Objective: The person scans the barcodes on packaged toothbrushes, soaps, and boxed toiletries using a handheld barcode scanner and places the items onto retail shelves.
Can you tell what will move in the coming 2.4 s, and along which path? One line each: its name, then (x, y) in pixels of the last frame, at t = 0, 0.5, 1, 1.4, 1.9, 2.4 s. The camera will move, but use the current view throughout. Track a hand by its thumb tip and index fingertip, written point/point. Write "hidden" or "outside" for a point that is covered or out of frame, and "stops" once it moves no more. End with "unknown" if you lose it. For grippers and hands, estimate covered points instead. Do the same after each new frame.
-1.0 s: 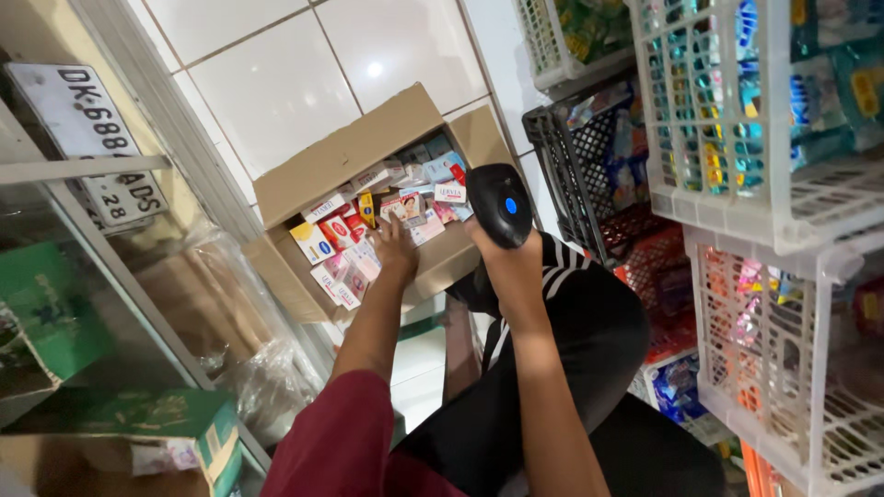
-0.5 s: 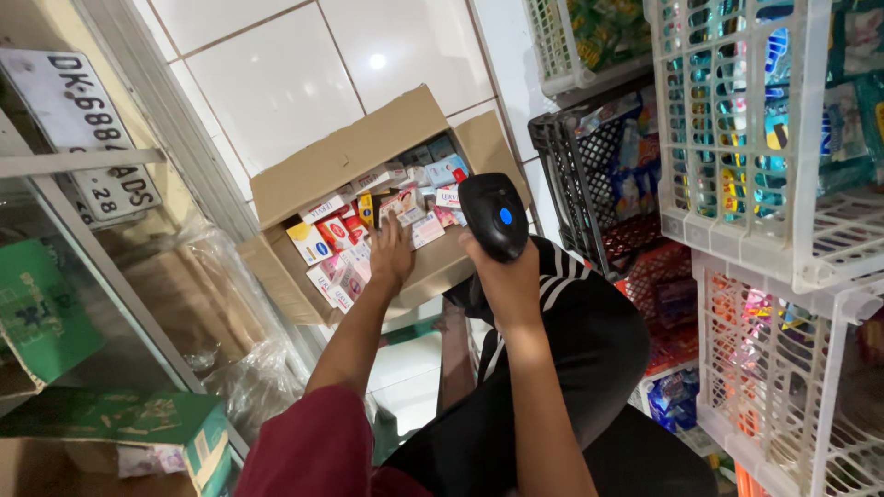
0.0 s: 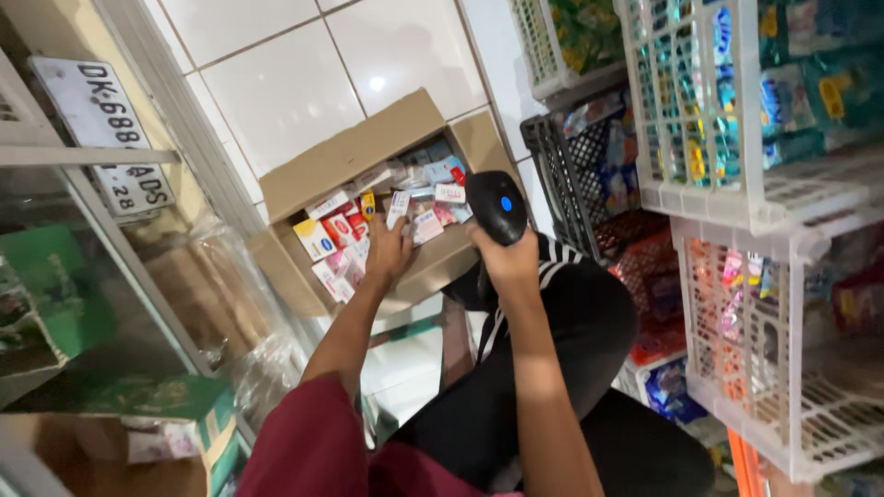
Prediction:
black handheld barcode scanner: (497, 207) (478, 252) (665, 434) outside outside outside
small white and red soap box with a woman's face: (398, 210) (416, 213) (594, 198) outside outside outside
left hand: (408, 242)/(404, 220) (412, 245)/(400, 208) (554, 267)/(596, 227) outside unknown
right hand: (470, 230)/(477, 218) (458, 279)/(474, 259) (629, 451)/(680, 433) outside outside outside

